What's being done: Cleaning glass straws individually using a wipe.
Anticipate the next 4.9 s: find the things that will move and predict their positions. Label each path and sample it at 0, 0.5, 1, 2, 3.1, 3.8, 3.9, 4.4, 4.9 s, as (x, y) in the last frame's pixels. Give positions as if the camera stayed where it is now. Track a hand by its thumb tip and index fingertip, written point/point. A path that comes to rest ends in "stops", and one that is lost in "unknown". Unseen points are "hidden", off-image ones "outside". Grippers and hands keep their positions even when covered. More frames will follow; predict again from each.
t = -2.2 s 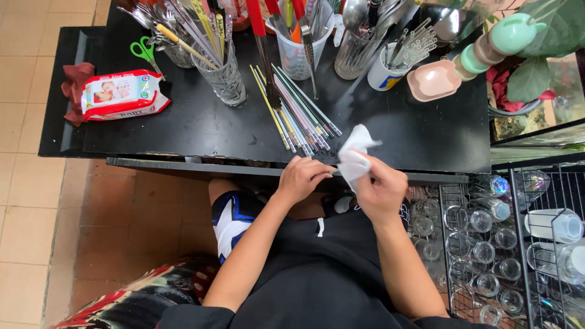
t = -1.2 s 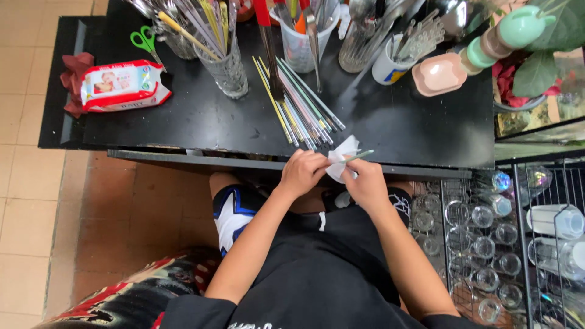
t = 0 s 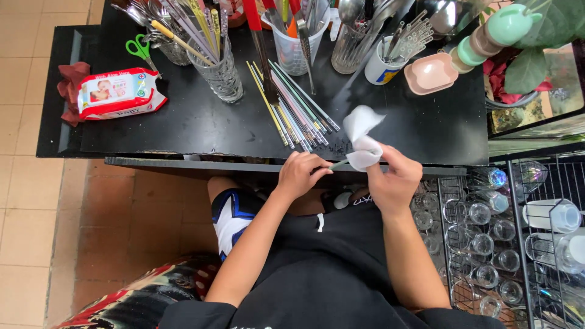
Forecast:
white wet wipe: (362, 138) (335, 160) (366, 143) (344, 148) (330, 163) (345, 149) (334, 151) (362, 154) (332, 159)
pale green straw-like stick: (344, 163) (342, 163) (341, 163) (334, 164) (333, 169) (338, 160) (338, 157) (341, 164) (341, 158)
right hand: (366, 153)/(369, 140) (335, 170)/(335, 161) (364, 151)/(360, 147) (351, 155)/(349, 150) (334, 175)/(334, 170) (352, 157)/(347, 150) (339, 160)/(338, 156) (363, 153)/(361, 145) (334, 166)/(334, 159)

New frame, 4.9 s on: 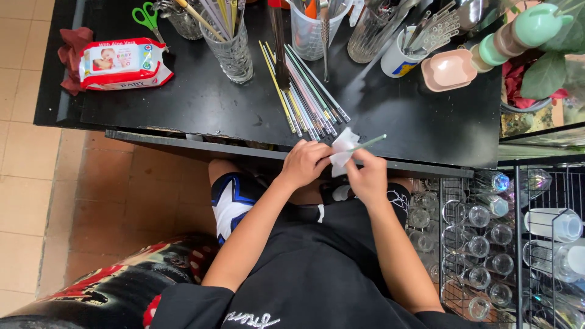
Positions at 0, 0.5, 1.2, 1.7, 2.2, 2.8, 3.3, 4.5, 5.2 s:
white wet wipe: (343, 151) (380, 142) (377, 139) (345, 151) (374, 144) (385, 143) (397, 182) (377, 194) (356, 192)
pale green straw-like stick: (352, 150) (354, 154) (353, 155) (349, 152) (354, 155) (359, 156) (302, 143) (282, 116) (282, 116)
left hand: (330, 161)/(332, 156) (333, 163)/(335, 158) (333, 162)/(335, 157) (331, 162)/(330, 158) (334, 162)/(336, 158) (333, 162)/(335, 158) (306, 183)/(307, 174) (278, 51)/(258, 13) (344, 219)/(347, 217)
right hand: (345, 158)/(345, 150) (381, 143)/(378, 138) (373, 145)/(372, 136) (348, 161)/(347, 154) (377, 148)/(373, 139) (387, 150)/(386, 141) (406, 178)/(407, 170) (382, 187)/(376, 177) (359, 193)/(354, 183)

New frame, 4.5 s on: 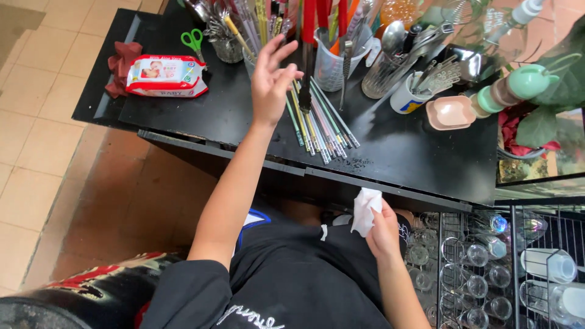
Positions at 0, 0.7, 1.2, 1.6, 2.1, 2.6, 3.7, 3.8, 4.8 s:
white wet wipe: (367, 210) (347, 205) (331, 207) (325, 206) (325, 205) (338, 186) (343, 195) (327, 202) (314, 210)
black straw-like stick: hidden (362, 189) (321, 212) (319, 210) (319, 212) (325, 205) (329, 205) (320, 211) (315, 209)
left hand: (292, 67)/(279, 37) (334, 227)/(336, 226) (310, 219)/(312, 214) (310, 218)/(306, 214) (309, 220)/(309, 215) (310, 217)/(312, 212) (312, 219)/(304, 218) (311, 220)/(304, 218) (306, 219)/(311, 213)
right hand: (372, 204)/(367, 194) (350, 206)/(346, 196) (332, 206)/(329, 200) (328, 213)/(328, 210) (329, 211)/(327, 206) (339, 192)/(339, 183) (342, 199)/(338, 198) (327, 209)/(325, 205) (314, 217)/(311, 206)

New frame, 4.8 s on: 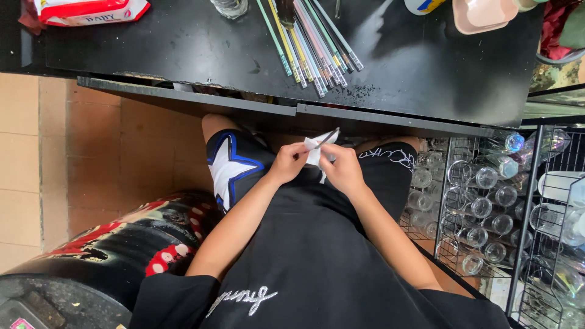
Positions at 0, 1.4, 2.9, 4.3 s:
white wet wipe: (318, 148) (359, 137) (397, 126) (352, 94)
black straw-like stick: (319, 145) (336, 150) (358, 141) (342, 109)
left hand: (309, 155)/(314, 147) (314, 157)/(317, 154) (332, 149)/(334, 141) (338, 114)/(340, 108)
right hand: (318, 157)/(314, 144) (362, 141)/(356, 136) (391, 130)/(386, 126) (355, 111)/(354, 102)

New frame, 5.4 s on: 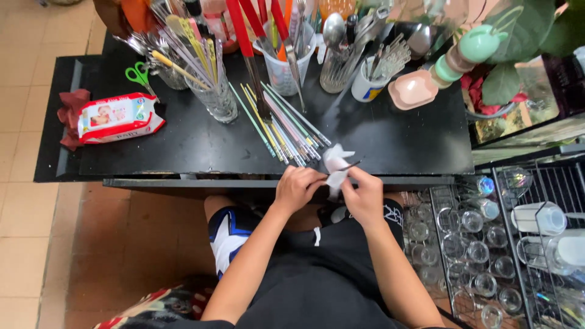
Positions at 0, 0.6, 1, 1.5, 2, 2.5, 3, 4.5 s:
white wet wipe: (336, 167) (326, 169) (342, 161) (330, 169) (364, 160) (334, 170) (333, 151) (354, 162)
black straw-like stick: (335, 174) (323, 174) (332, 173) (331, 176) (339, 171) (333, 174) (326, 172) (331, 176)
right hand: (340, 177)/(338, 169) (329, 177)/(326, 167) (348, 170)/(346, 160) (336, 178)/(333, 169) (361, 161)/(364, 151) (338, 174)/(337, 168) (339, 168)/(338, 163) (351, 168)/(347, 161)

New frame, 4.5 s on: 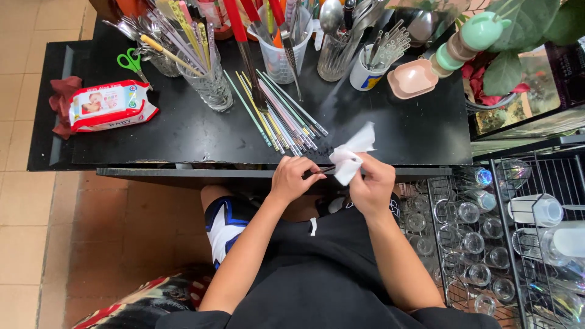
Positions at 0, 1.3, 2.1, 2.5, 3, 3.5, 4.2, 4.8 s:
white wet wipe: (351, 154) (353, 154) (339, 157) (327, 159) (338, 157) (337, 154) (349, 189) (337, 206)
black straw-like stick: (328, 169) (334, 168) (325, 169) (327, 165) (328, 165) (336, 161) (250, 151) (262, 123)
left hand: (324, 176)/(314, 172) (321, 174)/(321, 170) (318, 174)/(321, 169) (317, 174)/(317, 170) (318, 175)/(319, 170) (318, 174)/(319, 170) (269, 190)/(266, 188) (272, 139)/(265, 148)
right hand: (348, 160)/(344, 153) (354, 166)/(347, 159) (339, 164)/(333, 158) (332, 173)/(326, 161) (341, 161)/(336, 154) (337, 162)/(334, 154) (353, 183)/(350, 176) (337, 202)/(331, 196)

